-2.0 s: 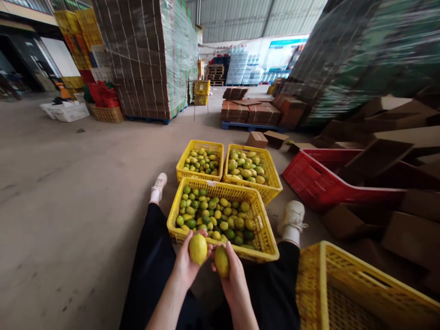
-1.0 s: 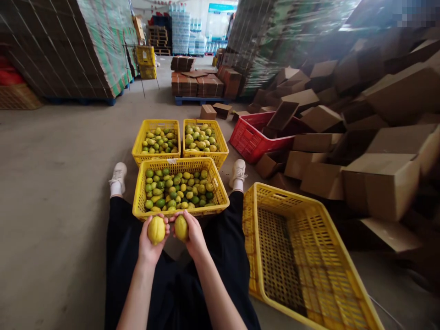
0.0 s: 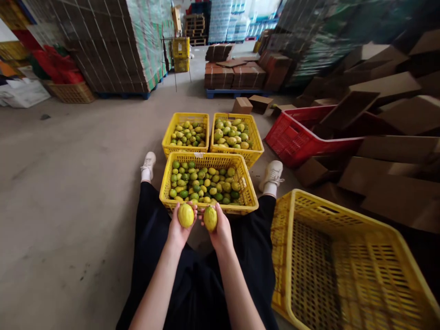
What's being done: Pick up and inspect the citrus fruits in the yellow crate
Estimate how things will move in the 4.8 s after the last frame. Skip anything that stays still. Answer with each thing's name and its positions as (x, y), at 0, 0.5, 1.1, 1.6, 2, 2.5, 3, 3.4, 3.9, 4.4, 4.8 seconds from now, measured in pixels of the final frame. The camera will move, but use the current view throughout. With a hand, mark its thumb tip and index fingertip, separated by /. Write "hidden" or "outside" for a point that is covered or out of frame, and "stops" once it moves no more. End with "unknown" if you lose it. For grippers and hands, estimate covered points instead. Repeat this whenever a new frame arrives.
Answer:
large yellow lemon: (186, 215) (189, 219) (215, 209) (210, 211) (207, 218) (212, 214) (216, 212) (216, 207) (215, 213) (214, 212) (222, 224)
small yellow lemon: (210, 218) (201, 213) (189, 206) (192, 210) (192, 215) (183, 211) (187, 207) (189, 203) (186, 208) (185, 211) (191, 233)
left hand: (181, 203)/(190, 203) (187, 205)/(197, 199) (189, 210)/(188, 195) (193, 211)/(193, 200) (187, 202)/(196, 208) (178, 199)/(187, 201) (184, 195)/(190, 194) (185, 193)/(190, 186) (183, 195)/(189, 194) (183, 200)/(186, 198) (192, 224)/(196, 219)
right hand: (216, 202)/(208, 207) (178, 224)/(184, 202) (205, 211)/(212, 196) (204, 215)/(208, 198) (207, 203)/(206, 209) (213, 204)/(209, 204) (217, 201)/(215, 201) (223, 194)/(214, 195) (219, 197)/(212, 201) (218, 202)/(213, 197) (221, 212)/(219, 212)

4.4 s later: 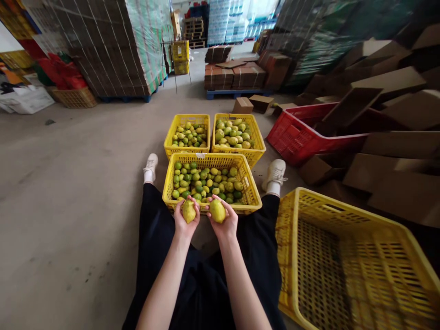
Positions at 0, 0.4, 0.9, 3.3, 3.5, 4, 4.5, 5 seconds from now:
large yellow lemon: (217, 211) (225, 223) (226, 232) hidden hidden hidden hidden hidden
small yellow lemon: (188, 211) (194, 233) (186, 141) hidden hidden hidden hidden hidden
left hand: (186, 200)/(189, 197) (195, 225)/(199, 220) (188, 137)/(192, 138) (190, 198)/(188, 203) (189, 198)/(188, 203) (189, 198)/(188, 203) (196, 191)/(195, 190) (207, 183)/(211, 172)
right hand: (221, 201)/(215, 196) (224, 211)/(222, 212) (228, 219)/(223, 220) (225, 197)/(227, 195) (224, 194)/(226, 193) (227, 194)/(233, 187) (225, 194)/(228, 186) (227, 197)/(229, 189)

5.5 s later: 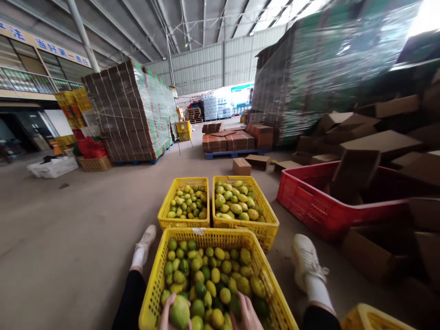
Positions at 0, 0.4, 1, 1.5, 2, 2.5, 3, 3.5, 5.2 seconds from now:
small green citrus fruit: (242, 321) outside outside outside outside outside outside hidden outside
large yellow-green citrus fruit: (179, 312) (152, 321) outside outside outside outside outside outside outside
left hand: (177, 291)/(187, 305) (147, 303)/(157, 303) (144, 315)/(164, 322) outside/(148, 327) outside/(162, 329) outside outside outside/(171, 329) outside

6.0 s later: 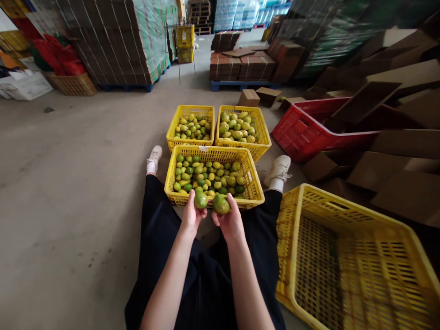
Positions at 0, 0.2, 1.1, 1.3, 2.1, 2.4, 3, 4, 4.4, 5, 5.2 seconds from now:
small green citrus fruit: (201, 200) (200, 200) (201, 193) (201, 194) (202, 191) (198, 192) (201, 192) (203, 198) stops
large yellow-green citrus fruit: (221, 204) (222, 205) (221, 198) (221, 198) (220, 197) (217, 196) (218, 199) (219, 202) stops
left hand: (195, 188)/(205, 196) (195, 188)/(204, 196) (206, 204)/(199, 184) (205, 205)/(199, 185) (195, 192)/(194, 185) (200, 196)/(197, 186) (193, 190)/(196, 186) (197, 193)/(201, 192) (206, 197)/(208, 195) (207, 197)/(203, 188) (200, 193)/(203, 191)
right hand: (227, 193)/(216, 199) (228, 193)/(217, 199) (215, 208)/(228, 190) (215, 209)/(228, 190) (225, 204)/(227, 190) (226, 203)/(226, 189) (225, 201)/(222, 192) (225, 198)/(217, 195) (225, 200)/(221, 196) (220, 202)/(220, 193) (221, 200)/(221, 197)

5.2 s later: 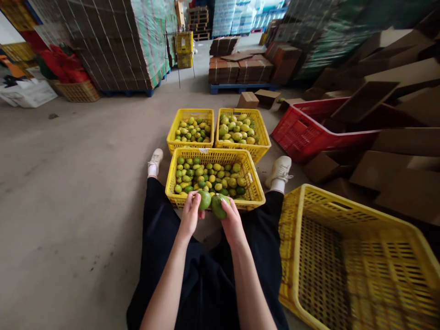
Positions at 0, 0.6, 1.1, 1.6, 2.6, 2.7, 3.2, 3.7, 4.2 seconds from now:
small green citrus fruit: (203, 200) (201, 203) (196, 201) (193, 202) (180, 212) (177, 212) (156, 210) (170, 182) (205, 161)
large yellow-green citrus fruit: (219, 205) (219, 205) (219, 207) (223, 212) (221, 211) (211, 214) (208, 215) (221, 181) (225, 158)
left hand: (199, 194)/(202, 193) (207, 199)/(200, 197) (188, 191)/(199, 192) (185, 191)/(197, 193) (176, 199)/(186, 200) (172, 198)/(180, 198) (148, 198)/(159, 196) (168, 168)/(179, 176) (211, 168)/(207, 155)
right hand: (221, 201)/(220, 198) (218, 201)/(216, 196) (228, 198)/(222, 195) (228, 198)/(217, 200) (227, 196)/(215, 197) (215, 196)/(204, 198) (211, 198)/(201, 201) (221, 171)/(216, 173) (217, 164)/(224, 151)

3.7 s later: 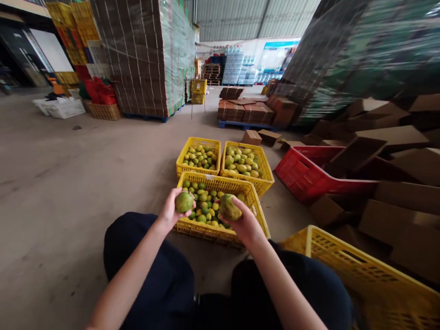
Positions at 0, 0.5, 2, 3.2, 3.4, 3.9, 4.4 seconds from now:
small green citrus fruit: (184, 202) (214, 187) (218, 183) (215, 184) (212, 185) stops
large yellow-green citrus fruit: (230, 208) (233, 187) (237, 190) (241, 195) (243, 198) (240, 197) (239, 199)
left hand: (183, 188)/(191, 197) (218, 194)/(215, 181) (215, 177)/(221, 184) (215, 175)/(220, 179) (214, 176)/(217, 181) stops
right hand: (231, 198)/(225, 200) (225, 192)/(232, 180) (240, 182)/(232, 184) (245, 185)/(239, 186) (244, 187)/(239, 187) (244, 190)/(241, 189) (242, 191)/(237, 190)

